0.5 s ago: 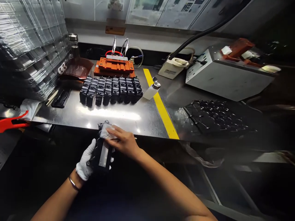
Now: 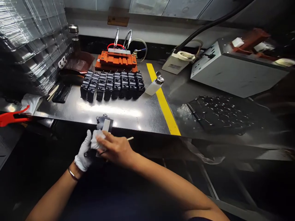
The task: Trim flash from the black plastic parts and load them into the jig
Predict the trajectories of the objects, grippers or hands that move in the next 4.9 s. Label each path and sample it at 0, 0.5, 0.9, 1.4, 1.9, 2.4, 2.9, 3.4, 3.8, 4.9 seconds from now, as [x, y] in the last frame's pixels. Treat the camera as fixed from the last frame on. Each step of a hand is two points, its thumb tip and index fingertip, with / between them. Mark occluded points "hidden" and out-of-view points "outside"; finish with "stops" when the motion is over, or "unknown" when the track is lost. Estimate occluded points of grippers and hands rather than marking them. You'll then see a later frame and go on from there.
black plastic part: [103, 130] [104, 134] [104, 138] [106, 142] [106, 141] [107, 143] [106, 142] [106, 142] [107, 142] [104, 138]
folded grey-white wiping cloth: [98, 140] [106, 121] [121, 113] [140, 113] stops
thin trimming knife with pale handle: [127, 140] [139, 130] [147, 123] [133, 129] [131, 129] [131, 127] [131, 126] [132, 128] [132, 127] [130, 130]
right hand: [101, 144]/[99, 133] [101, 142]/[99, 132] [121, 117]/[123, 110] [123, 121]/[123, 125] [116, 122]/[119, 126] [117, 121]/[120, 126] [115, 120]/[119, 124] [117, 122]/[121, 126] [118, 121]/[121, 126] [114, 130]/[119, 133]

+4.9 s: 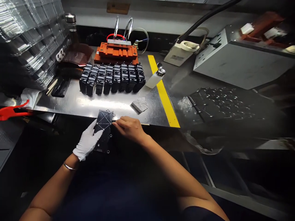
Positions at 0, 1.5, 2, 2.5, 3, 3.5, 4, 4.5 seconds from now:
black plastic part: [104, 130] [105, 131] [105, 136] [104, 135] [87, 142] [89, 145] [84, 136] [79, 127]
thin trimming knife with pale handle: [129, 123] [130, 133] [127, 124] [132, 138] [108, 139] [104, 142] [122, 139] [109, 137]
left hand: [104, 129]/[101, 119] [105, 131]/[102, 120] [106, 139]/[104, 124] [85, 143]/[86, 134] [86, 137]/[85, 131] [86, 142]/[85, 134] unknown
right hand: [113, 122]/[118, 126] [116, 125]/[117, 129] [118, 126]/[118, 127] [119, 137]/[117, 135] [110, 142]/[105, 142] [103, 143]/[101, 144] [111, 142]/[111, 128] [109, 139]/[106, 136]

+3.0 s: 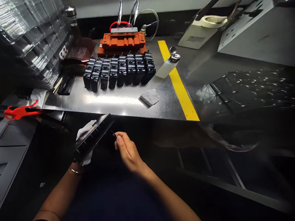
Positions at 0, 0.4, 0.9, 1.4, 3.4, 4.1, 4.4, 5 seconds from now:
black plastic part: [94, 139] [95, 142] [90, 132] [85, 124] [97, 131] [102, 157] [100, 162] [106, 157]
thin trimming knife with pale handle: [115, 135] [111, 138] [131, 136] [116, 133] [125, 152] [134, 132] [139, 132] [134, 130]
right hand: [117, 138]/[112, 138] [110, 139]/[108, 140] [118, 138]/[118, 124] [116, 135]/[114, 132] [117, 158]/[113, 153] [129, 132]/[125, 129] [131, 139]/[126, 138] [127, 129]/[120, 130]

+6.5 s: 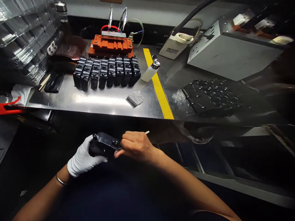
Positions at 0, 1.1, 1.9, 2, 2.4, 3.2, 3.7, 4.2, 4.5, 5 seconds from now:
black plastic part: [104, 146] [100, 148] [103, 154] [104, 154] [104, 153] [106, 148] [90, 133] [94, 139] [96, 150] [92, 141]
thin trimming knife with pale handle: [132, 141] [133, 141] [129, 143] [128, 143] [127, 143] [118, 141] [114, 140] [112, 135] [118, 130] [114, 139]
left hand: [104, 157]/[96, 135] [93, 152]/[94, 141] [99, 158]/[102, 141] [99, 159]/[103, 143] [101, 156]/[105, 145] [101, 152]/[102, 137] [88, 132]/[91, 127] [92, 135]/[95, 131] [93, 140]/[98, 137] [92, 140]/[96, 135]
right hand: [113, 155]/[128, 149] [120, 143]/[124, 147] [118, 173]/[123, 152] [117, 176]/[124, 153] [114, 169]/[126, 152] [113, 155]/[118, 150] [112, 131]/[106, 133] [111, 136]/[111, 137] [116, 132]/[117, 136] [112, 137]/[113, 141]

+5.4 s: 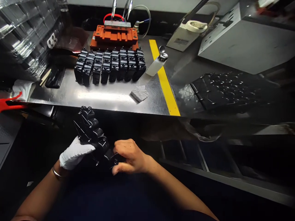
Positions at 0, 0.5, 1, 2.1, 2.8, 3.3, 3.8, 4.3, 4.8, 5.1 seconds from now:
black plastic part: [95, 138] [97, 138] [98, 153] [98, 137] [99, 136] [101, 138] [105, 141] [101, 136] [101, 136] [99, 135]
thin trimming knife with pale handle: [119, 153] [122, 144] [136, 128] [150, 135] [125, 141] [135, 130] [134, 129] [131, 130] [121, 138] [120, 139]
left hand: [94, 145]/[96, 128] [97, 137]/[98, 127] [100, 139]/[108, 147] [99, 140]/[103, 130] [101, 140]/[105, 132] [97, 137]/[105, 131] [102, 139]/[110, 135] [97, 135]/[103, 128] [100, 137]/[105, 128] [96, 137]/[103, 128]
right hand: [115, 173]/[120, 161] [114, 152]/[120, 149] [125, 142]/[123, 125] [131, 128]/[131, 131] [117, 148]/[123, 142] [120, 132]/[124, 135] [121, 137]/[124, 139] [128, 129]/[120, 135] [119, 134]/[113, 138] [120, 140]/[114, 139]

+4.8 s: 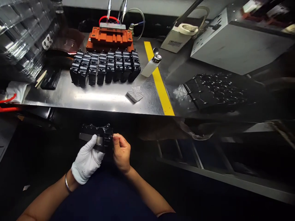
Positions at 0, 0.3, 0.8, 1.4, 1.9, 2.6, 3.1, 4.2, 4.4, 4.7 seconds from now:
black plastic part: [97, 137] [94, 136] [93, 138] [93, 139] [93, 138] [81, 134] stops
thin trimming knife with pale handle: [116, 139] [115, 140] [116, 142] [116, 143] [116, 142] [115, 144] [113, 142] [127, 144] stops
left hand: [96, 138]/[101, 129] [92, 138]/[99, 129] [91, 141]/[96, 133] [92, 142]/[97, 137] [95, 141]/[99, 137] [94, 140]/[91, 132] [96, 144]/[90, 139] [98, 143]/[95, 139] [98, 140]/[95, 140] [97, 139]/[96, 138]
right hand: [115, 135]/[109, 139] [116, 141]/[109, 140] [115, 143]/[109, 141] [116, 144]/[110, 143] [116, 143]/[110, 142] [115, 145]/[109, 148] [113, 142]/[111, 150] [113, 139]/[111, 143] stops

